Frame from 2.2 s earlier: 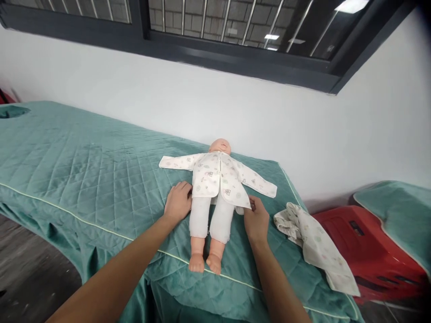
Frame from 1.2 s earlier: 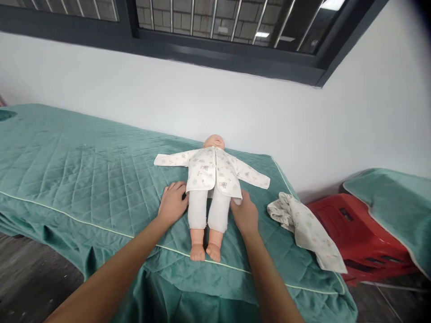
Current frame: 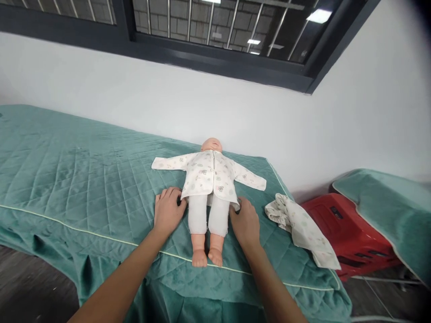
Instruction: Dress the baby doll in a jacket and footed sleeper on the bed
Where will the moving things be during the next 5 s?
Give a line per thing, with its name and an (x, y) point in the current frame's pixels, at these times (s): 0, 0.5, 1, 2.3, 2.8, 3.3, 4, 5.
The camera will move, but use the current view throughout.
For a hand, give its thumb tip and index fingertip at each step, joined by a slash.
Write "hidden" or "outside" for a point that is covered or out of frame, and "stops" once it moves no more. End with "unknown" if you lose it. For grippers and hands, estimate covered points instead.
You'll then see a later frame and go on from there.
baby doll: (210, 194) (210, 194) (210, 194) (213, 184) (216, 178) stops
white printed baby jacket: (211, 175) (211, 174) (210, 175) (211, 163) (216, 161) (222, 160) (224, 166) (164, 187)
white printed baby pants: (302, 226) (302, 226) (302, 226) (302, 226) (302, 226) (302, 226) (302, 226) (285, 207)
left hand: (183, 197)/(183, 197) (182, 197)/(183, 199) (182, 198)/(182, 199) (200, 158)/(209, 162) (193, 151)/(201, 152) unknown
right hand: (234, 206)/(236, 198) (241, 209)/(243, 196) (236, 210)/(239, 196) (230, 167)/(225, 166) (247, 166)/(242, 167) (256, 176)/(259, 175) (232, 193)/(229, 181) (279, 216)/(279, 217)

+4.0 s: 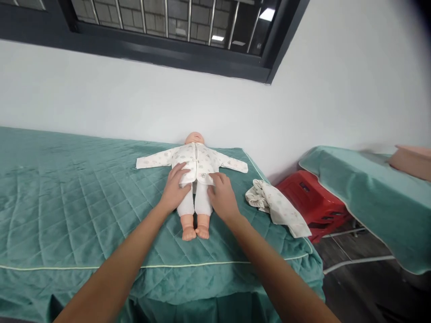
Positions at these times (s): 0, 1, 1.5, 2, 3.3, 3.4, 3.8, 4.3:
white printed baby jacket: (195, 161) (162, 165) stops
white printed baby pants: (277, 205) (263, 191) (281, 221) (278, 223) hidden hidden hidden hidden
right hand: (213, 187)/(208, 176) (259, 200)/(259, 201) (275, 192)/(279, 198) (300, 183)/(288, 167) unknown

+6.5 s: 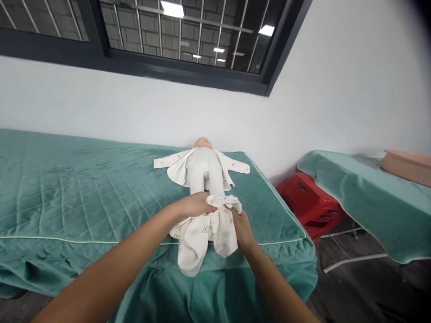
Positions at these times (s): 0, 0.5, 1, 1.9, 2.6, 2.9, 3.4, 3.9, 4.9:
white printed baby pants: (207, 229) (208, 198) (207, 188) (201, 185) (204, 186) (204, 185) (202, 182) (198, 183) (207, 189)
left hand: (222, 211)/(224, 208) (217, 175)/(215, 175) (210, 165)/(208, 166) (204, 172)/(204, 170) (206, 179)/(207, 172) (199, 166)/(199, 164) (195, 163)/(195, 163) (195, 163)/(194, 166) (205, 171)/(206, 172)
right hand: (225, 206)/(221, 204) (225, 188)/(225, 186) (223, 176)/(221, 175) (207, 165)/(207, 167) (206, 167)/(203, 165) (204, 165)/(201, 167) (205, 174)/(199, 166) (201, 180)/(197, 178) (206, 172)/(202, 170)

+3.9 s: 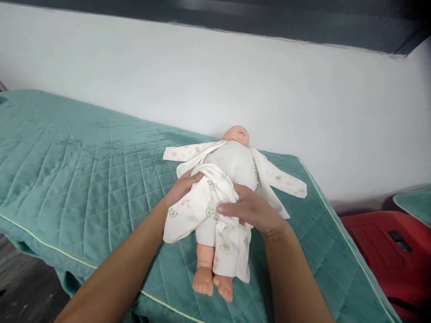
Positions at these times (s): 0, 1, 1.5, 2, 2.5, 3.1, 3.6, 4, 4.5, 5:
white printed baby pants: (210, 211) (222, 232) (229, 284) (215, 276) (219, 278) (214, 255) (214, 226) (216, 220) (220, 222) (222, 219)
left hand: (211, 174)/(210, 177) (226, 199)/(229, 194) (234, 313)/(221, 265) (188, 293)/(186, 284) (195, 283)/(192, 278) (189, 220)/(190, 214) (205, 176)/(207, 171) (206, 170)/(206, 163) (204, 173)/(209, 169) (201, 174)/(206, 169)
right hand: (217, 209)/(211, 198) (229, 195)/(222, 187) (217, 231)/(214, 227) (216, 243)/(213, 237) (215, 247)/(220, 241) (216, 239)/(214, 228) (230, 208)/(217, 191) (228, 190)/(221, 179) (241, 180)/(232, 180) (267, 172)/(264, 169)

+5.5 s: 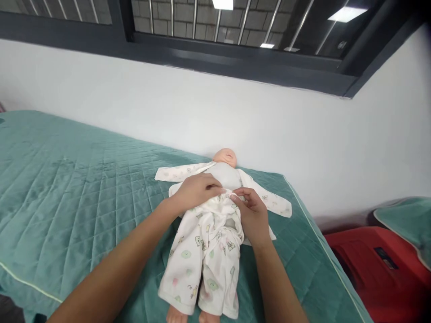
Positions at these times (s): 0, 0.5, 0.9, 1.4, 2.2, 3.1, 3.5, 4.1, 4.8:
white printed baby jacket: (190, 170) (190, 170) (190, 170) (193, 170) (184, 177) (184, 170) stops
white printed baby pants: (206, 244) (204, 234) (205, 238) (204, 240) (204, 241) (203, 242) (203, 236) (204, 240) (206, 237)
left hand: (225, 190)/(220, 194) (204, 175)/(200, 179) (202, 184)/(194, 187) (193, 174)/(191, 175) (174, 170)/(171, 169) (205, 194)/(200, 193) (193, 175)/(187, 178) (191, 192)/(192, 189) unknown
right hand: (232, 195)/(234, 194) (239, 191)/(241, 194) (238, 196)/(239, 197) (236, 197)/(237, 196) (236, 197)/(236, 196) (234, 197)/(236, 193) (235, 197)/(236, 196) (237, 215)/(239, 214) (237, 213)/(235, 206)

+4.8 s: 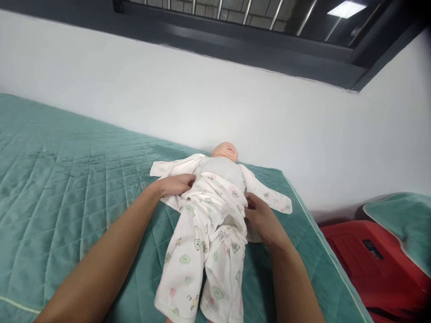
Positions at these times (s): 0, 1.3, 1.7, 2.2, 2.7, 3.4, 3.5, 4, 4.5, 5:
white printed baby pants: (207, 235) (211, 237) (215, 236) (220, 236) (214, 237) (212, 238) (212, 238) (211, 241) (212, 236) (214, 229)
right hand: (240, 210)/(238, 203) (241, 208)/(235, 201) (240, 204)/(237, 196) (240, 200)/(238, 191) (243, 204)/(237, 196) (250, 201)/(245, 195) (250, 194)/(248, 192) (235, 196)/(241, 193) (235, 187)/(237, 193) (234, 169)/(238, 177)

